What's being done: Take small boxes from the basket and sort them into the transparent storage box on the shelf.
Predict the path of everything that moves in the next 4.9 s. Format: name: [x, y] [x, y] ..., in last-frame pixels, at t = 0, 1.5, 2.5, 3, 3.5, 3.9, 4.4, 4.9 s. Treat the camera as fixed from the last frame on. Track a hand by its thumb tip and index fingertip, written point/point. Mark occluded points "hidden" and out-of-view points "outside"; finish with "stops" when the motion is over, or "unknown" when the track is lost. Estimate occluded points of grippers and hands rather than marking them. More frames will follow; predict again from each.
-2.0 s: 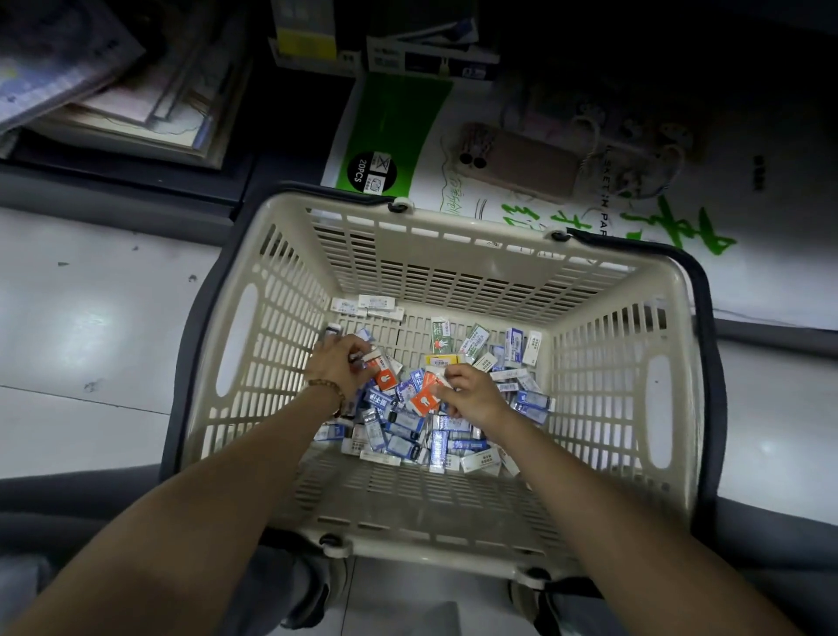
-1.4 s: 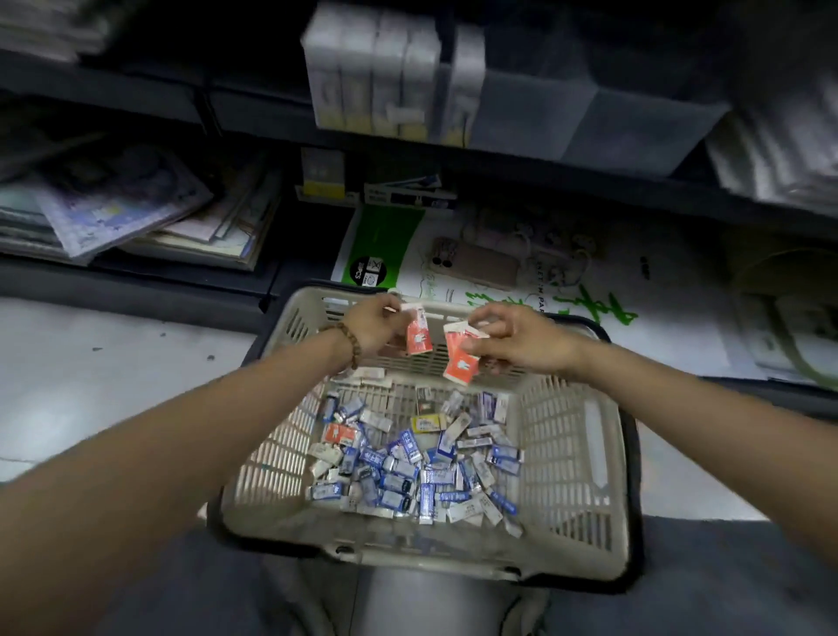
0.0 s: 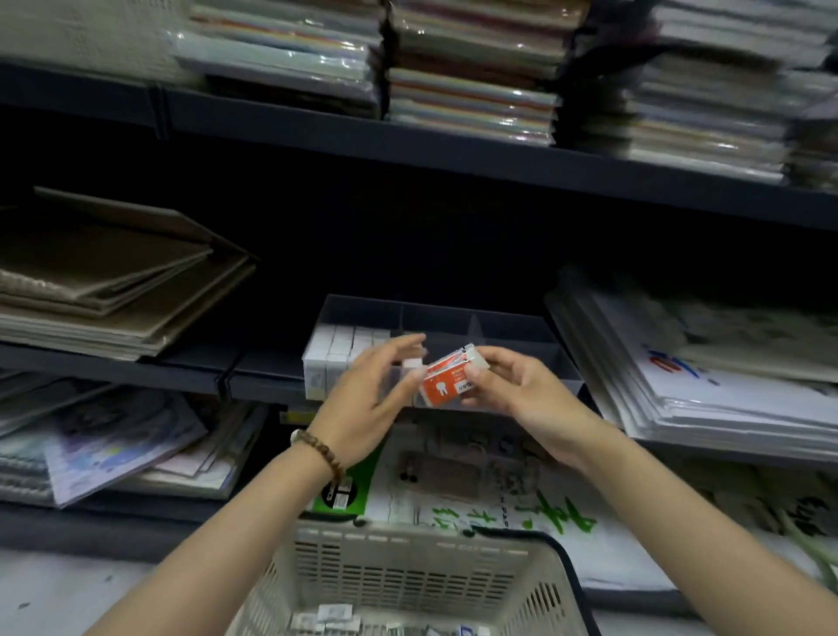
small orange box: [443, 370] [433, 355] stops
small orange boxes: [452, 380] [431, 365] stops
small orange and white box: outside outside outside outside outside outside outside [341, 613]
small yellow box: outside outside outside outside outside outside outside [352, 623]
small yellow box: hidden hidden hidden hidden hidden hidden outside [422, 624]
left hand: [428, 371]/[425, 335] [364, 496]/[368, 441] outside outside [348, 625]/outside outside outside [361, 607]/[363, 613]
right hand: [464, 365]/[453, 356] [448, 418]/[438, 412] outside outside [388, 620]/[387, 615] [430, 634]/[442, 621] outside [429, 619]/[429, 614]

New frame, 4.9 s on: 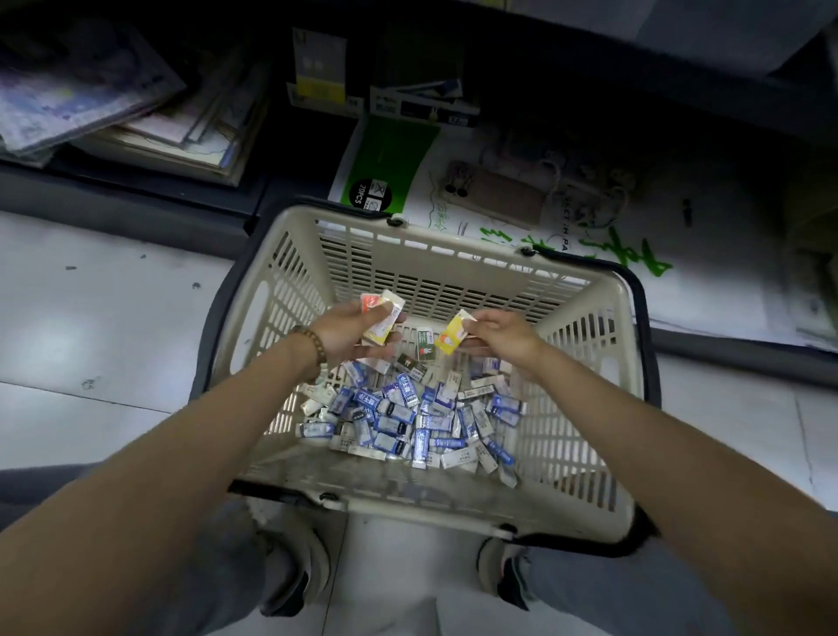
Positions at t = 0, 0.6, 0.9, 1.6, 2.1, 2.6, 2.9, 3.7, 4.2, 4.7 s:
small orange and white box: [372, 308] outside outside outside outside hidden hidden outside outside hidden
small yellow box: [384, 319] [642, 2] [691, 24] hidden outside outside outside outside outside hidden
small yellow box: [454, 332] [522, 173] [532, 181] [564, 151] [535, 168] [557, 124] [581, 73] outside [531, 8] outside
left hand: [393, 307]/[394, 313] [540, 94]/[574, 93] [573, 92]/[597, 110] [485, 61]/[472, 56] [601, 170]/[599, 110] [593, 122]/[621, 71] [625, 53]/outside outside outside [419, 332]/[411, 286]
right hand: [463, 328]/[461, 325] [612, 85]/[595, 87] [634, 86]/[591, 84] [737, 0]/[634, 26] [638, 81]/[602, 73] [665, 50]/[661, 3] outside outside outside [517, 316]/[508, 312]

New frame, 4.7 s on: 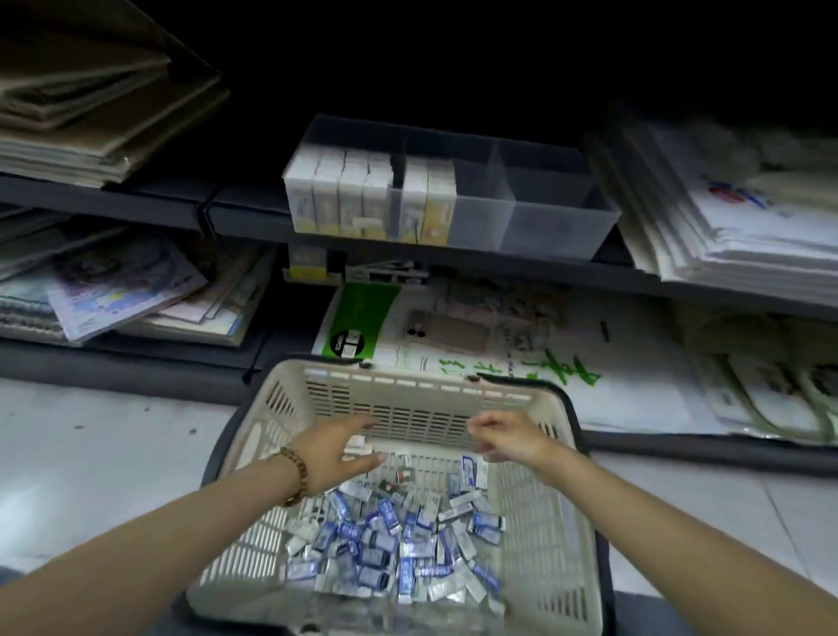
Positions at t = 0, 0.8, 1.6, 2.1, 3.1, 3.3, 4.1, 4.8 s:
small green and white box: [405, 469] [407, 462] [351, 461] [372, 465] [379, 455] [399, 398] [459, 290] [502, 117]
small green and white box: hidden hidden [389, 495] [399, 476] [383, 455] [402, 397] [465, 296] [508, 126]
small blue-bordered white box: [469, 472] [469, 472] [469, 472] [464, 470] [454, 465] [470, 429] [469, 310] [515, 156]
left hand: [388, 453]/[381, 413] [419, 464]/[399, 461] [349, 472]/[346, 455] [372, 435]/[375, 462] [385, 444]/[386, 454] [404, 403]/[405, 401] [475, 312]/[475, 294] [424, 157]/[417, 125]
right hand: [471, 430]/[465, 427] [464, 482]/[469, 476] [385, 501]/[389, 485] [409, 466]/[403, 462] [451, 470]/[457, 464] [467, 427]/[471, 415] [481, 283]/[488, 266] [526, 118]/[517, 110]

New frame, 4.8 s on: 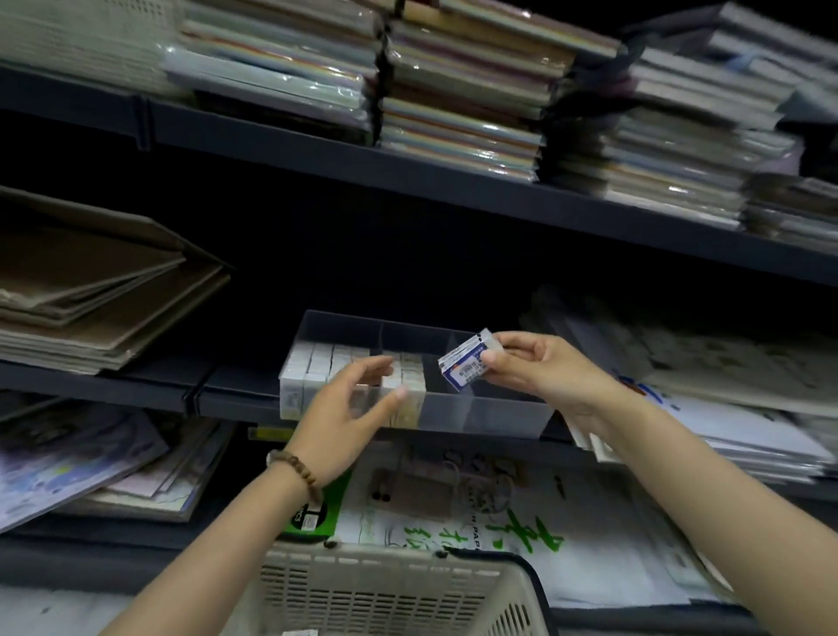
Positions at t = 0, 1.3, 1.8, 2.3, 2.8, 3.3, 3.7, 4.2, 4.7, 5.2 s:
small green and white box: [462, 351] [432, 369] hidden hidden hidden hidden hidden hidden hidden hidden
small green and white box: [466, 357] [432, 374] hidden hidden hidden hidden hidden hidden hidden hidden
small blue-bordered white box: [471, 363] [434, 381] stops
small blue rabbit-print box: hidden hidden hidden hidden hidden outside outside outside [228, 618] [230, 632]
left hand: [406, 390]/[399, 353] [360, 434]/[353, 370] outside outside outside outside outside outside [221, 624]/[211, 633] [227, 629]/[216, 635]
right hand: [479, 355]/[472, 344] [442, 371]/[447, 358] outside outside outside outside outside outside outside outside

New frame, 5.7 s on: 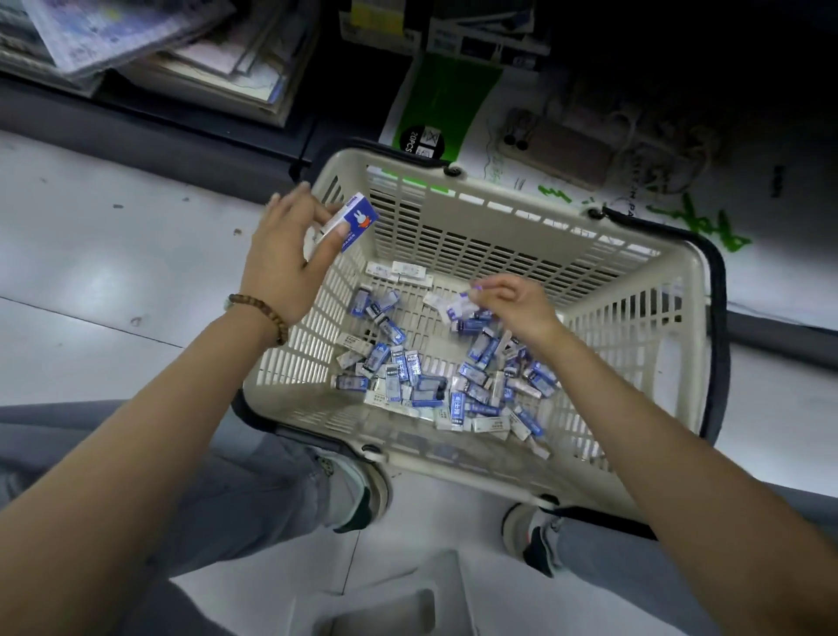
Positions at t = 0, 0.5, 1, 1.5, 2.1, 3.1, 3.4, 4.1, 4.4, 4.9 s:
small blue rabbit-print box: [347, 223] [429, 280] [398, 271] [396, 273] [435, 257] outside outside outside outside outside
small blue rabbit-print box: [461, 307] [435, 291] [402, 285] [398, 286] [430, 265] outside outside outside outside outside
small blue rabbit-print box: hidden hidden hidden [518, 340] [518, 313] outside outside outside outside outside
left hand: [346, 224]/[337, 233] [434, 294]/[429, 281] [405, 285]/[399, 272] [402, 285]/[394, 275] [442, 250]/[436, 239] outside outside outside outside outside
right hand: [467, 295]/[468, 288] [455, 278]/[453, 269] [493, 431]/[513, 400] [509, 348]/[520, 328] [513, 317]/[515, 293] outside outside outside outside outside

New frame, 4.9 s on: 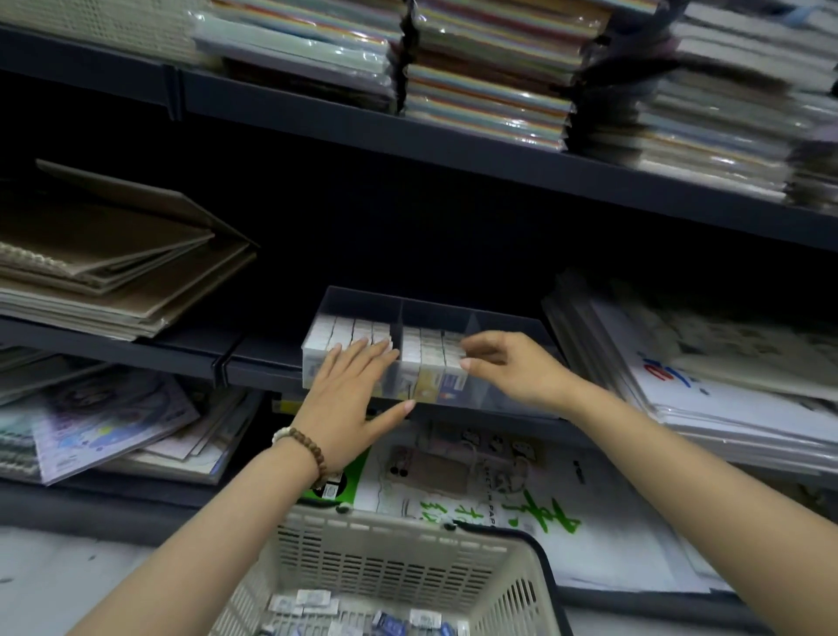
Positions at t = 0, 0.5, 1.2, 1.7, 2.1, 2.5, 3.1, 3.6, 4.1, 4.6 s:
small white box: hidden hidden hidden hidden outside [369, 598] [400, 510] [390, 486] [366, 468] [389, 473]
small white boxes: hidden hidden outside outside outside [433, 592] [454, 512] [454, 493] [483, 460] [445, 486]
left hand: [415, 398]/[401, 340] [379, 613]/[371, 564] outside outside outside [383, 603]/[369, 596] [407, 490]/[432, 493] [412, 465]/[419, 474] [401, 464]/[396, 459] [426, 482]/[417, 460]
right hand: [457, 361]/[455, 340] [439, 623]/[437, 606] outside outside outside [432, 601]/[424, 605] [448, 515]/[431, 509] [446, 504]/[434, 497] [483, 464]/[476, 458] [454, 484]/[452, 492]

